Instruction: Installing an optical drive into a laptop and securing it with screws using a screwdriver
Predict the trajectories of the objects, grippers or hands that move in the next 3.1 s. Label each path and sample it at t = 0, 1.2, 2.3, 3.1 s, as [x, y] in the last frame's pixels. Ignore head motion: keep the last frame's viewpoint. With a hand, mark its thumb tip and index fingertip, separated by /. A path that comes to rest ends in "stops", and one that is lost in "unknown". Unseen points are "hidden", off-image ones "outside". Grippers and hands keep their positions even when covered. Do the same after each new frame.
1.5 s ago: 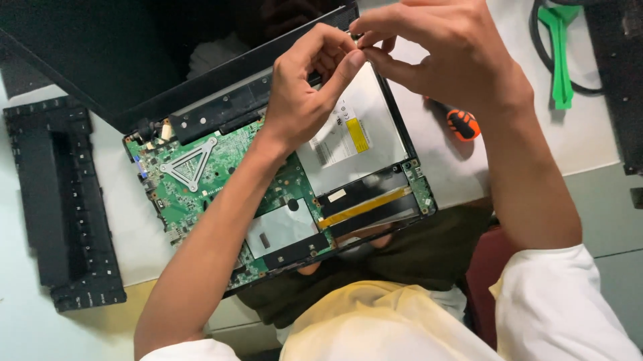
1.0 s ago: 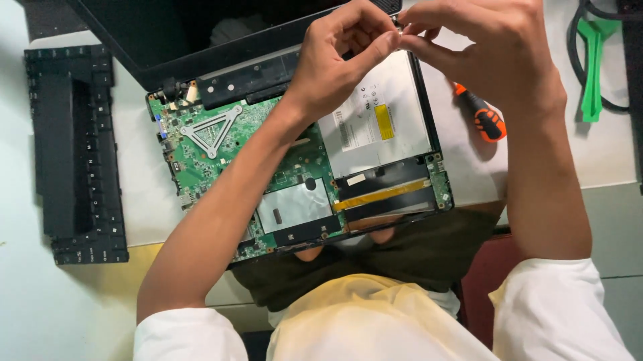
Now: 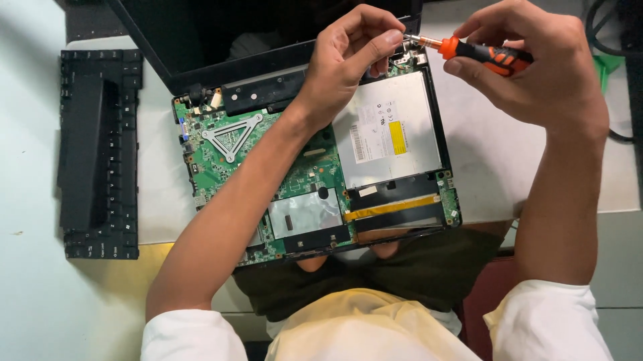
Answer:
orange and black screwdriver: [482, 54] [468, 56] [497, 49] [500, 21]
left hand: [396, 43]/[403, 34] [407, 56]/[414, 41] [408, 50]/[412, 44] [417, 55]/[420, 47]
right hand: [450, 68]/[468, 30] [438, 67]/[446, 42] [469, 56]/[477, 26] [483, 31]/[496, 25]

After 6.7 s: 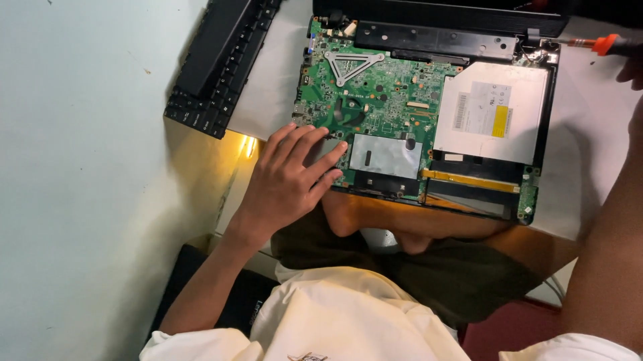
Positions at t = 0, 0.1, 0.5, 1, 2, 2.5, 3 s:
orange and black screwdriver: hidden [624, 46] [626, 53] outside outside [636, 61] outside
left hand: [336, 168]/[343, 143] [339, 167]/[346, 143] [391, 148]/[393, 106] [422, 141]/[439, 88] [544, 59]/[556, 47] [558, 51]/[553, 51] [554, 59]/[546, 56]

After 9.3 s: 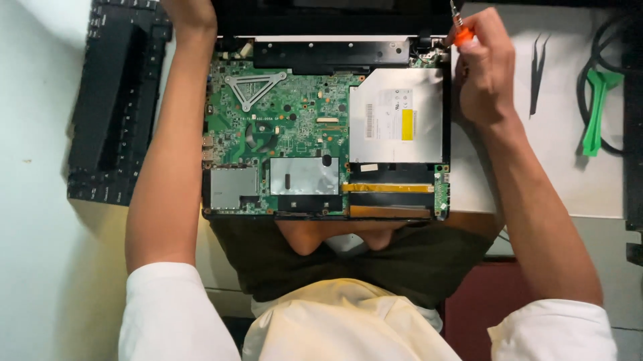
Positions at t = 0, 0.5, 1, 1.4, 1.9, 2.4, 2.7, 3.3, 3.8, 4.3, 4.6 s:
orange and black screwdriver: [465, 40] [549, 49] [513, 47] [428, 25] [429, 35] [424, 42] [420, 48] [418, 51] [416, 53] [413, 44] [423, 47]
right hand: [471, 43]/[453, 44] [552, 44]/[550, 33] [501, 56]/[507, 27] [416, 39]/[413, 9] [410, 47]/[410, 21] [408, 51]/[405, 28] [408, 57]/[396, 33] [407, 55]/[397, 38] [403, 54]/[393, 47] [401, 48]/[392, 21] [402, 52]/[397, 18]

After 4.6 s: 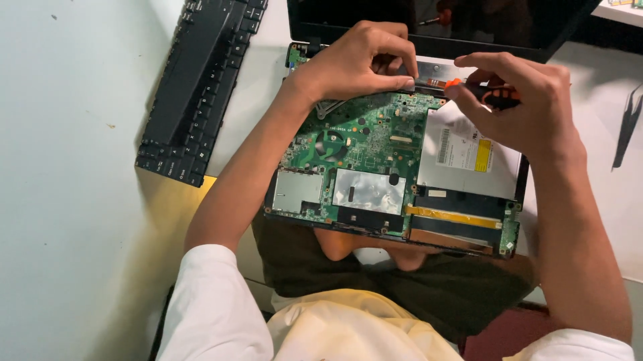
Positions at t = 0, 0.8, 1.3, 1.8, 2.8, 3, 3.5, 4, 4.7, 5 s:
orange and black screwdriver: [480, 92] [469, 59] [347, 25] [333, 24] [280, 63] [282, 25] hidden hidden hidden hidden
left hand: [409, 84]/[410, 78] [342, 168]/[323, 108] [344, 168]/[319, 107] [342, 165]/[316, 105] [311, 67]/[291, 43] [299, 61]/[302, 50] [307, 70]/[302, 43] [294, 61]/[294, 44] [311, 71]/[278, 34] [313, 66]/[299, 52]
right hand: [457, 91]/[462, 59] [466, 61]/[467, 46] [333, 31]/[337, 11] [319, 32]/[319, 11] [280, 25]/[298, 7] [254, 41]/outside [278, 37]/[284, 12] [296, 44]/[280, 24] [296, 39]/[302, 18] [266, 34]/[327, 29]

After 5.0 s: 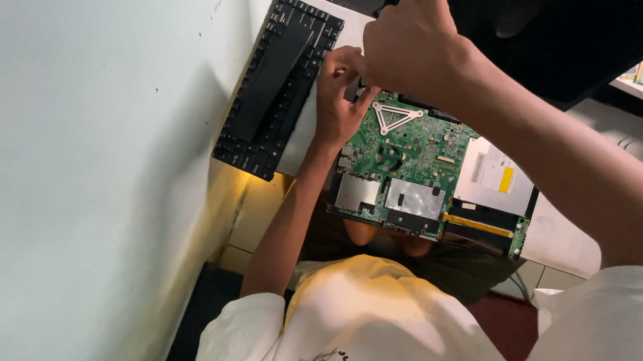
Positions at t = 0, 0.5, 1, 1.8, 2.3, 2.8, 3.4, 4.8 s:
orange and black screwdriver: hidden hidden [413, 133] [396, 86] [388, 84] [383, 75] [367, 78] [371, 73]
left hand: [383, 84]/[374, 70] [379, 82]/[372, 61] [354, 95]/[371, 69] [350, 92]/[361, 83] [351, 95]/[361, 82] [351, 94]/[361, 77] [383, 94]/[359, 60] [360, 84]/[374, 64]
right hand: [348, 46]/[404, 55] [348, 64]/[415, 62] [400, 130]/[427, 95] [398, 83]/[390, 63] [392, 78]/[383, 67] [393, 71]/[393, 69] [356, 45]/[390, 65] [394, 54]/[398, 51]

